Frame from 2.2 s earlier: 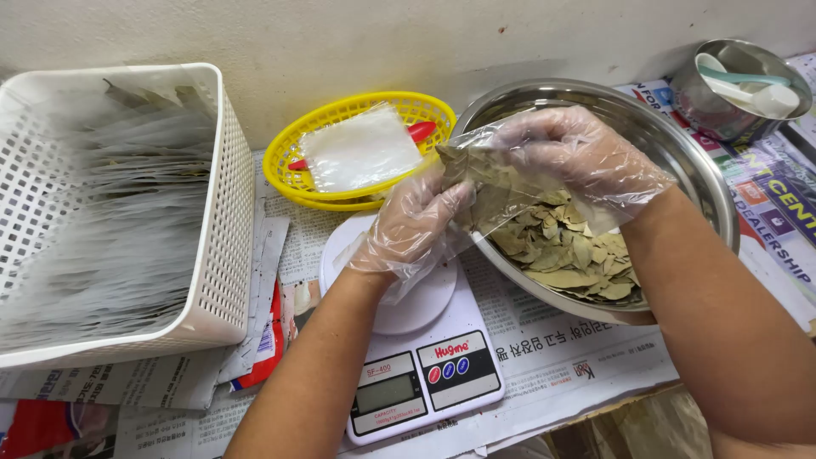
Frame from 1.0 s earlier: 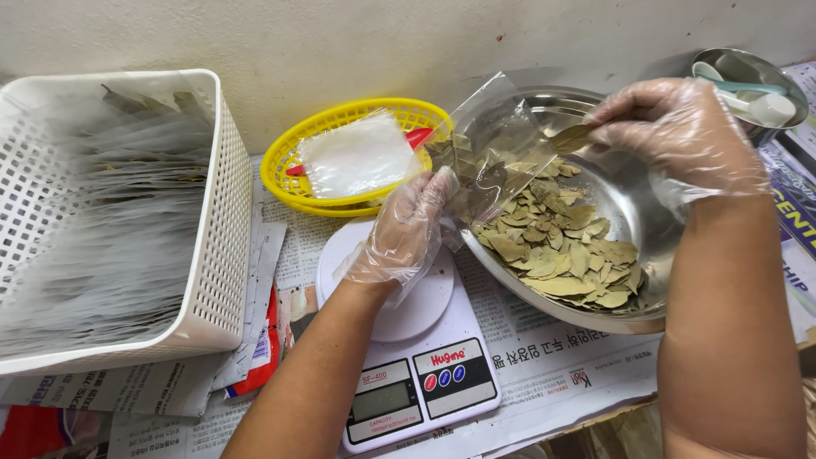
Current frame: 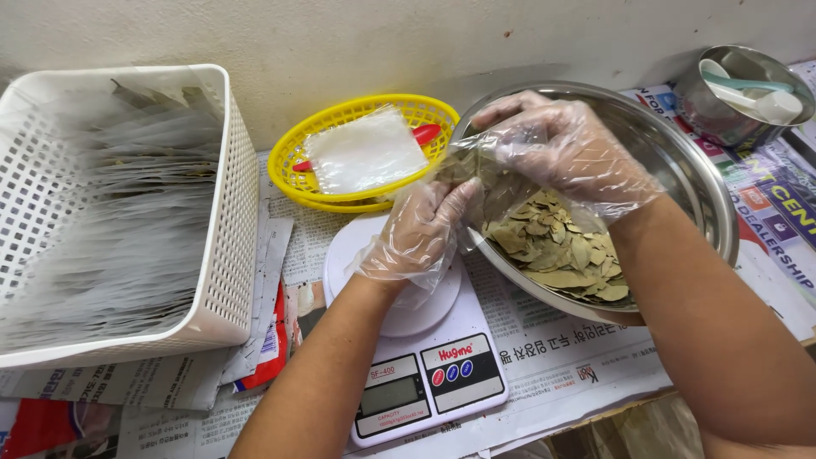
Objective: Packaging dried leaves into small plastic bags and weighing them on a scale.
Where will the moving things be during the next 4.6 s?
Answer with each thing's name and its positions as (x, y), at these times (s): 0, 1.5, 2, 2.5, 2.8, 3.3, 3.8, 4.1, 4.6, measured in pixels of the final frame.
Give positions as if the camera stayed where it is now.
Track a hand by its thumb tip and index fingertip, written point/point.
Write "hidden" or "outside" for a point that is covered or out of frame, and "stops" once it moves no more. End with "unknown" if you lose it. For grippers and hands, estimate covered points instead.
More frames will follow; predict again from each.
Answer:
small clear plastic bag: (487, 176) (493, 148) (491, 169) (492, 153) (477, 174) (388, 308) (381, 305) stops
left hand: (476, 182)/(483, 184) (461, 172)/(472, 152) (472, 183)/(487, 172) (460, 171)/(479, 193) (449, 189)/(463, 192) (320, 233)/(293, 170) (407, 345)/(308, 199) (411, 356)/(351, 201) (409, 321)/(349, 198)
right hand: (496, 158)/(478, 148) (585, 75)/(610, 72) (500, 160)/(503, 157) (551, 119)/(532, 80) (514, 143)/(501, 119) (411, 242)/(386, 203) (421, 221)/(423, 205) (412, 240)/(423, 208) (416, 221)/(419, 211)

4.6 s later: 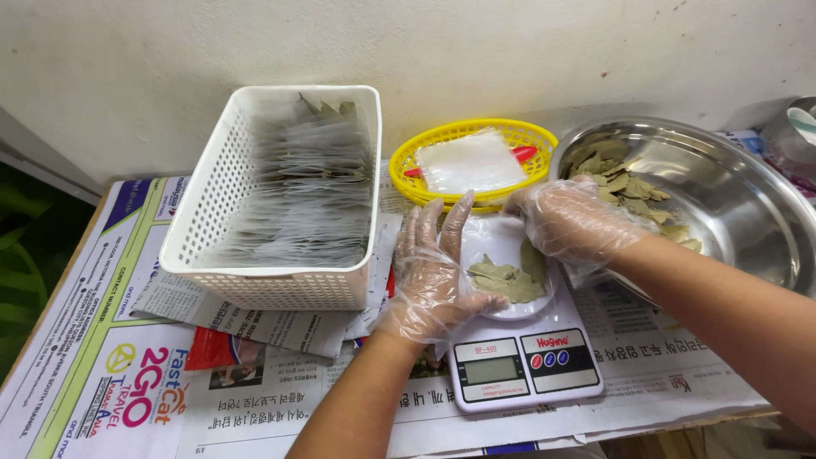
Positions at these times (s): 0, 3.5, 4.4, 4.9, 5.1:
small clear plastic bag: (507, 265) (309, 118) hidden hidden hidden
left hand: (504, 305)/(466, 196) (436, 223)/(405, 179) (471, 199)/(459, 161) (474, 181)/(457, 156) (460, 170)/(449, 165)
right hand: (515, 221)/(515, 215) (333, 108)/(314, 105) (657, 279)/(600, 221) (635, 231)/(606, 210) (631, 278)/(583, 224)

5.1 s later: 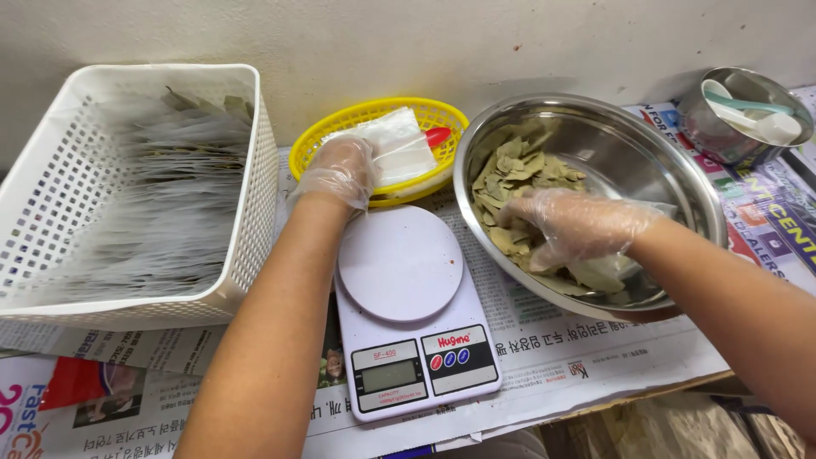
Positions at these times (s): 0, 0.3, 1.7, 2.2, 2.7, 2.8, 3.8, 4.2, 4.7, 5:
small clear plastic bag: hidden hidden (410, 95) (490, 177) (492, 173) (491, 159) (508, 146) (513, 153) (496, 171) (498, 164)
small bunch of dried bay leaves: hidden hidden hidden hidden hidden hidden (595, 81) (539, 112) (487, 158) (481, 157)
left hand: (377, 152)/(367, 145) (356, 141)/(357, 149) (370, 115)/(376, 121) (458, 152)/(449, 159) (443, 151)/(444, 181) (443, 138)/(453, 175) (451, 132)/(466, 176) (470, 149)/(476, 156) (483, 172)/(466, 148) (477, 180)/(471, 152)
right hand: (539, 269)/(497, 211) (549, 244)/(537, 221) (453, 102)/(454, 88) (522, 159)/(517, 178) (517, 188)/(524, 183) (503, 202)/(509, 194) (594, 106)/(611, 70) (540, 128)/(541, 106) (479, 171)/(488, 183) (495, 141)/(488, 124)

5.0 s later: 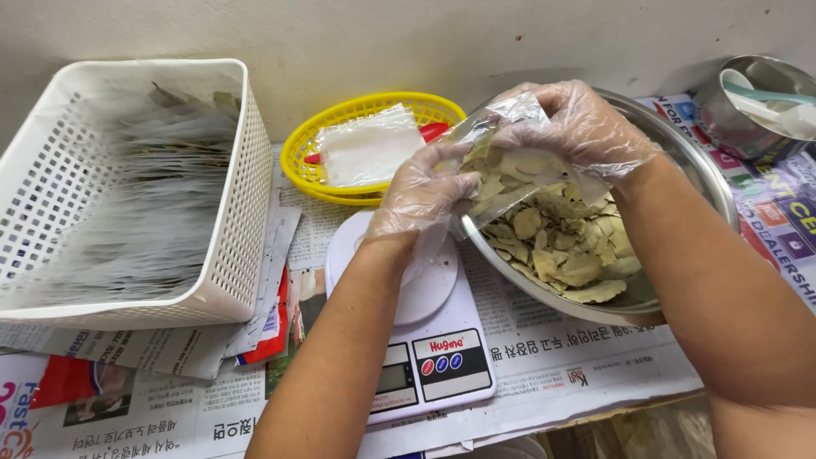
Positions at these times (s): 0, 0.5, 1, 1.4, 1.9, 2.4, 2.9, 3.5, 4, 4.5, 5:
small clear plastic bag: (500, 163) (477, 154) (470, 140) (472, 130) (470, 134) (474, 132) (480, 151) (488, 146) (488, 147) (486, 152) (429, 146)
small bunch of dried bay leaves: (482, 156) (454, 152) (449, 140) (450, 136) (452, 138) (452, 138) hidden hidden hidden hidden hidden
small bunch of dried bay leaves: hidden hidden hidden hidden hidden (572, 101) (505, 132) hidden hidden hidden hidden
left hand: (479, 180)/(473, 150) (486, 171)/(475, 150) (461, 129)/(459, 142) (442, 135)/(441, 145) (444, 136)/(448, 144) (442, 148)/(457, 146) (457, 155)/(472, 145) (455, 154)/(470, 144) (457, 167)/(463, 147) (450, 154)/(464, 148) (396, 165)/(415, 143)
right hand: (495, 139)/(489, 121) (472, 138)/(482, 142) (521, 129)/(526, 126) (510, 184)/(503, 176) (514, 186)/(506, 166) (577, 104)/(582, 83) (510, 131)/(520, 105) (506, 149)/(511, 136) (521, 162)/(516, 138) (550, 124)/(545, 113) (509, 95)/(487, 111)

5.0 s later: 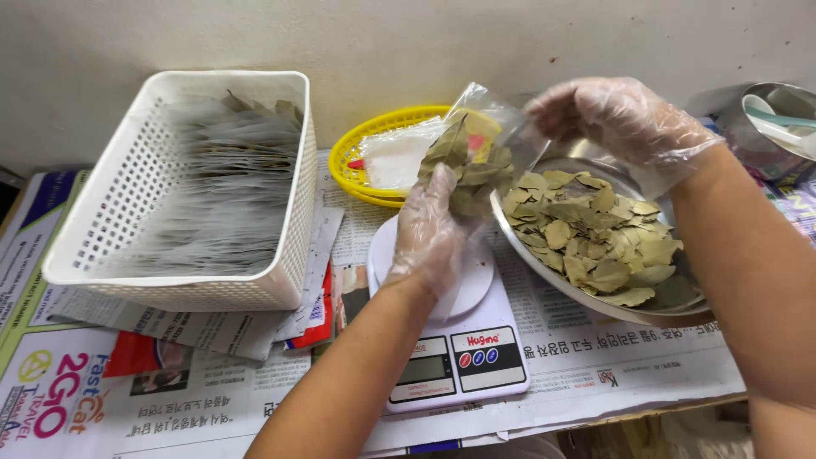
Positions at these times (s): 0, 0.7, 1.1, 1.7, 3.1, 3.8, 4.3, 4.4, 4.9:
small clear plastic bag: (478, 150) (425, 281) (425, 281) (427, 282) (219, 18) (211, 112) (200, 112) hidden hidden
left hand: (447, 167)/(463, 149) (369, 242)/(360, 204) (428, 310)/(343, 189) (441, 315)/(370, 194) (371, 240)/(302, 181) (372, 243)/(319, 195) (356, 243)/(319, 197) stops
right hand: (556, 107)/(531, 122) (452, 210)/(425, 183) (457, 222)/(461, 200) (429, 239)/(446, 222) (311, 6)/(282, 9) (261, 96)/(278, 109) (270, 108)/(243, 115) (267, 116)/(255, 127) (182, 120)/(218, 121)

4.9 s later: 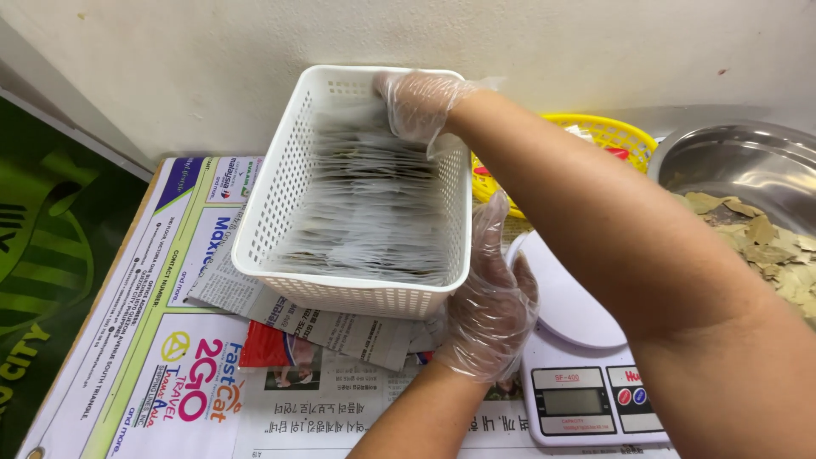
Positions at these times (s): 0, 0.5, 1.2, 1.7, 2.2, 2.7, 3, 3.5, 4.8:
small clear plastic bag: hidden hidden (529, 160) (587, 177) (713, 180) (729, 204) (719, 206) (739, 210) (718, 200)
left hand: (514, 250)/(496, 204) (522, 250)/(493, 201) (522, 249)/(493, 200) (582, 260)/(547, 219) (676, 209)/(660, 202) (676, 203)/(661, 228) (684, 203)/(668, 233) (712, 185)/(693, 221) (654, 208)/(672, 200)
right hand: (345, 111)/(362, 114) (572, 176)/(550, 148) (563, 180)/(561, 142) (643, 145)/(644, 141) (784, 205)/(768, 120) (770, 195)/(779, 230) (726, 261)/(735, 241) (731, 221)/(718, 203) (781, 160)/(779, 148)

